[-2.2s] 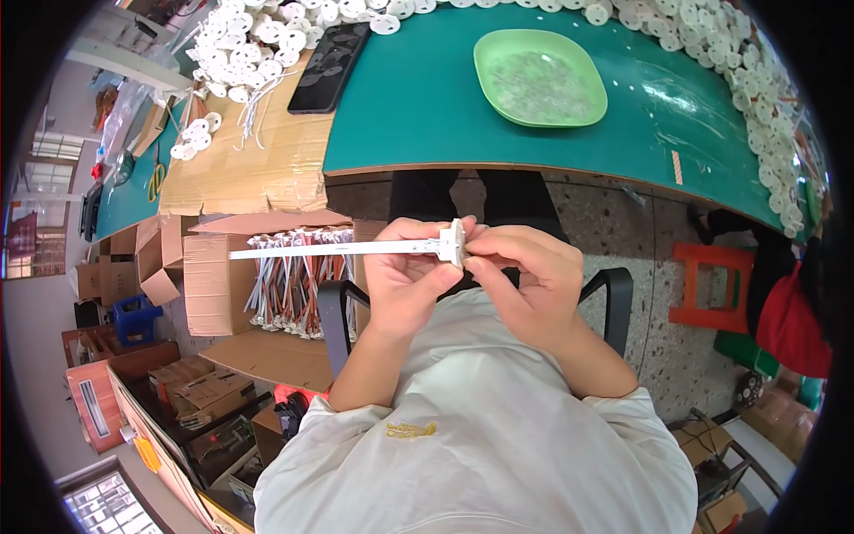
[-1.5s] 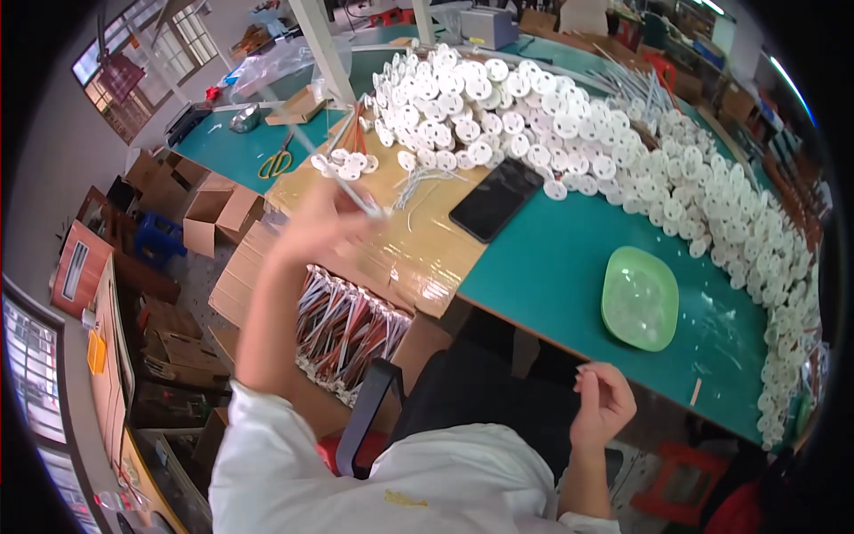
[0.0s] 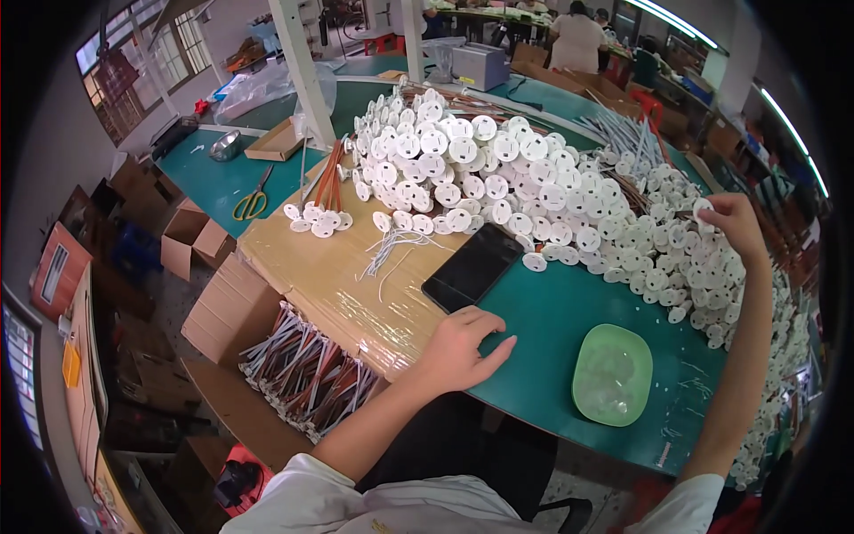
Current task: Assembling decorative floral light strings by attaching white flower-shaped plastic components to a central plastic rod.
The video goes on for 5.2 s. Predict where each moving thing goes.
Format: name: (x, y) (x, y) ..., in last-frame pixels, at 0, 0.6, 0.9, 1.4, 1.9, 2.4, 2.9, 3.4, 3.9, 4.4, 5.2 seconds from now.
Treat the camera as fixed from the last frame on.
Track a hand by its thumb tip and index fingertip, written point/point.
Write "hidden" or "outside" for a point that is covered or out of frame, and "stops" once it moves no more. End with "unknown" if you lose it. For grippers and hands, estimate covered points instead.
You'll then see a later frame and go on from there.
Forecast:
white LED strip with round base: (699, 207) (605, 422) (565, 425) (549, 402) (607, 207) (616, 209) (608, 202) (613, 209) (578, 256) (584, 260) (572, 256)
left hand: (508, 339)/(502, 329) (548, 493)/(575, 471) (514, 504)/(541, 494) (499, 488)/(532, 469) (607, 318)/(616, 309) (617, 299)/(626, 291) (616, 288)/(618, 288) (617, 275)/(627, 270) (622, 298)/(636, 260) (621, 305)/(636, 271) (624, 310)/(635, 279)
right hand: (704, 218)/(704, 215) (549, 502)/(557, 500) (531, 517)/(533, 520) (530, 507)/(533, 510) (619, 375)/(626, 348) (609, 397)/(605, 387) (615, 383)/(615, 376) (638, 346)/(637, 324) (642, 312)/(647, 307) (636, 316)/(640, 310) (640, 316)/(645, 315)

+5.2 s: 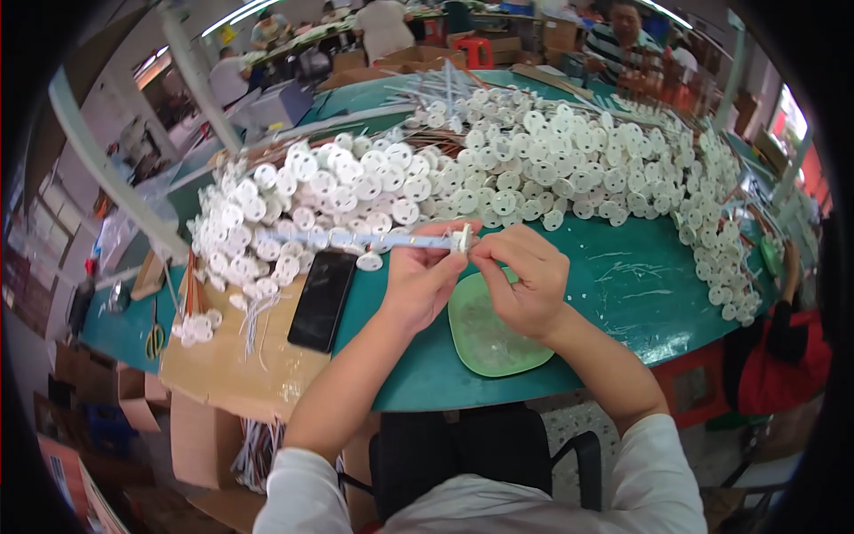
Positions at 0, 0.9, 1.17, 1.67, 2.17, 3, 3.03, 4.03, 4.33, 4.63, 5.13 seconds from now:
white LED strip with round base: (374, 240) (161, 267) (172, 278) hidden hidden hidden hidden hidden hidden hidden hidden
white LED strip with round base: hidden hidden hidden hidden (468, 116) (414, 180) (395, 178) (470, 155) (474, 198) (465, 225) (459, 227)
left hand: (459, 257)/(460, 219) (164, 289)/(166, 291) (178, 291)/(175, 297) (369, 251)/(351, 240) (451, 243)/(443, 247) (473, 262)/(467, 217) (469, 262)/(467, 219) (478, 253)/(501, 231) (474, 252)/(481, 214) (472, 262)/(484, 233) (472, 255)/(467, 239)

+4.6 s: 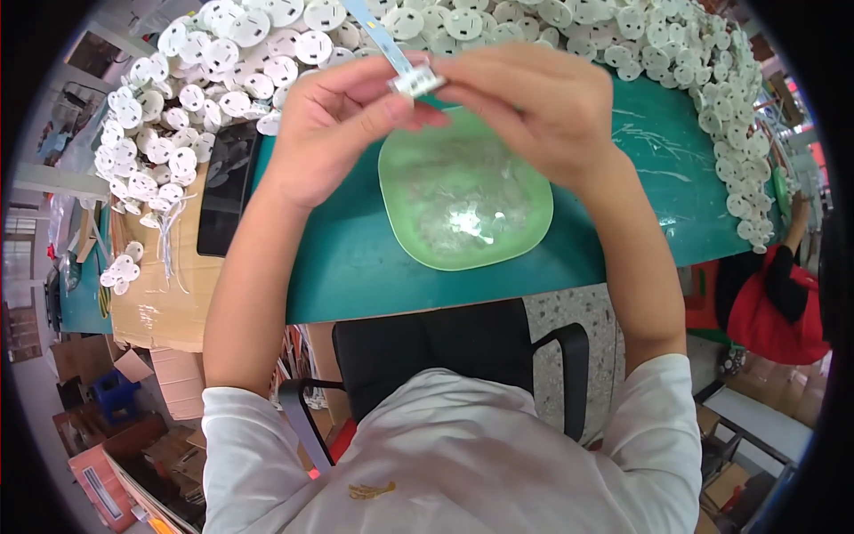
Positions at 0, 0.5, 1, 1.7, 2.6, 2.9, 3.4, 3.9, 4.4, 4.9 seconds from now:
white LED strip with round base: (387, 45) (385, 55) (293, 45) (298, 134) (290, 140) (269, 137) (274, 145) (278, 142) (286, 129) (262, 127)
left hand: (403, 99)/(425, 57) (407, 92)/(400, 72) (398, 101)/(388, 38) (373, 152)/(388, 50) (394, 160)/(379, 73) (383, 162)/(375, 69) (377, 155)/(380, 73) (385, 153)/(388, 74) (393, 136)/(400, 74) (420, 123)/(415, 72)
right hand: (461, 87)/(451, 72) (485, 231)/(464, 207) (454, 153)/(451, 149) (443, 140)/(450, 125) (440, 131)/(445, 120) (434, 136)/(436, 121) (440, 144)/(444, 130) (447, 136)/(448, 125) (447, 124)/(449, 118) (450, 118)/(448, 109)

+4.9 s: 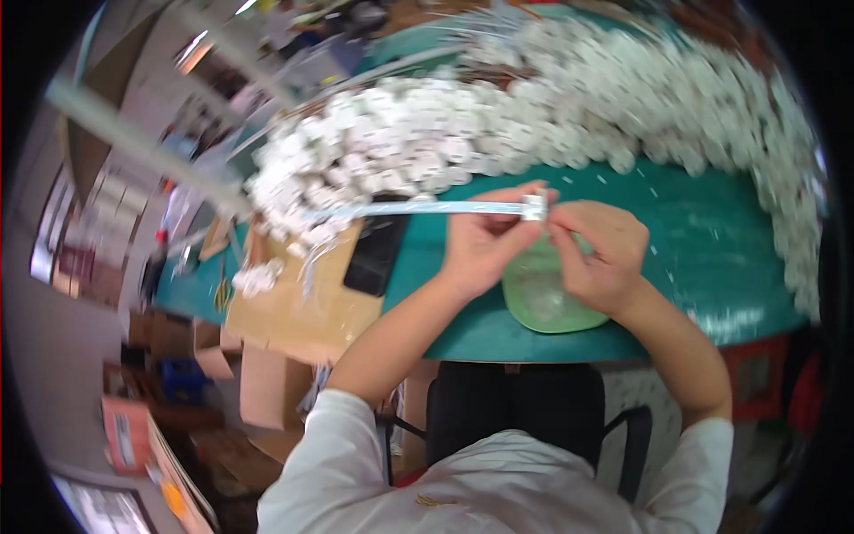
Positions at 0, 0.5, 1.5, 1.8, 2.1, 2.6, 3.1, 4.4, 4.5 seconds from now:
white LED strip with round base: (434, 207) (242, 201) (228, 224) (234, 223) (236, 219) (233, 229) hidden hidden hidden
left hand: (540, 224)/(538, 186) (270, 220)/(284, 229) (263, 238)/(247, 251) (277, 231)/(264, 243) (274, 235)/(264, 244) (247, 253)/(245, 253) (254, 239)/(251, 237) (508, 175)/(496, 192) (509, 176)/(498, 192)
right hand: (559, 223)/(558, 218) (611, 150)/(612, 126) (588, 180)/(589, 164) (581, 198)/(579, 182) (584, 198)/(580, 176) (579, 199)/(578, 189) (580, 201)/(580, 196) (657, 304)/(672, 307) (662, 266)/(684, 276)

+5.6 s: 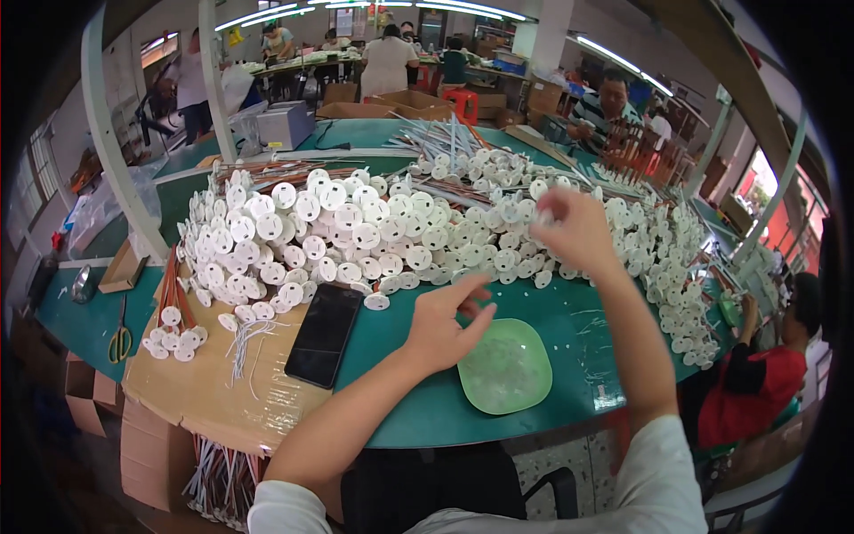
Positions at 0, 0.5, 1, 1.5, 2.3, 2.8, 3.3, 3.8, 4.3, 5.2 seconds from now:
white LED strip with round base: (539, 214) (468, 245) (463, 241) (444, 198) (442, 236) (431, 256) (429, 257) (431, 252) stops
left hand: (486, 310)/(484, 296) (483, 320)/(487, 277) (481, 329)/(493, 295) (461, 305)/(479, 277) (468, 320)/(481, 304) (474, 329)/(482, 309) (481, 322)/(488, 299) (494, 321)/(496, 299) (489, 319)/(489, 299) (486, 322)/(485, 309)
right hand: (529, 227)/(540, 214) (483, 310)/(485, 294) (496, 313)/(495, 303) (500, 339)/(498, 315) (488, 365)/(486, 359) (496, 329)/(491, 326) (511, 311)/(510, 302) (509, 326)/(507, 318) (505, 331)/(502, 312) (506, 323)/(505, 319)

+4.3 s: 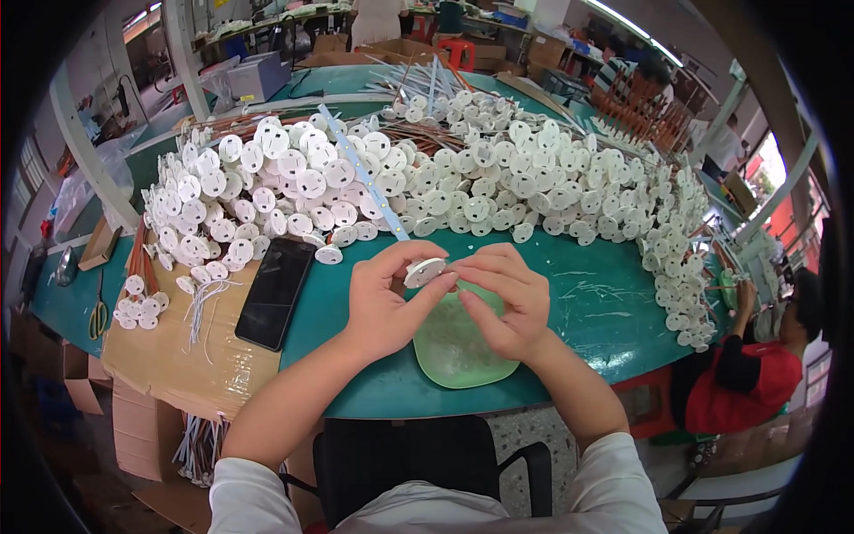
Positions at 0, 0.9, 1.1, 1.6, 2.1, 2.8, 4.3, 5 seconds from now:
white LED strip with round base: (374, 194) (379, 197) (388, 196) (416, 197) (330, 253) (352, 277) (323, 252) (108, 265)
left hand: (446, 280)/(446, 256) (444, 282)/(443, 267) (441, 285)/(439, 267) (453, 319)/(476, 262) (441, 296)/(433, 240) (442, 321)/(434, 259) (449, 303)/(456, 263) (119, 318)/(117, 317)
right hand: (466, 294)/(459, 273) (468, 284)/(467, 279) (483, 288)/(480, 284) (497, 269)/(496, 265) (482, 286)/(485, 283) (466, 301)/(468, 298) (466, 290)/(466, 287) (463, 278)/(461, 261)

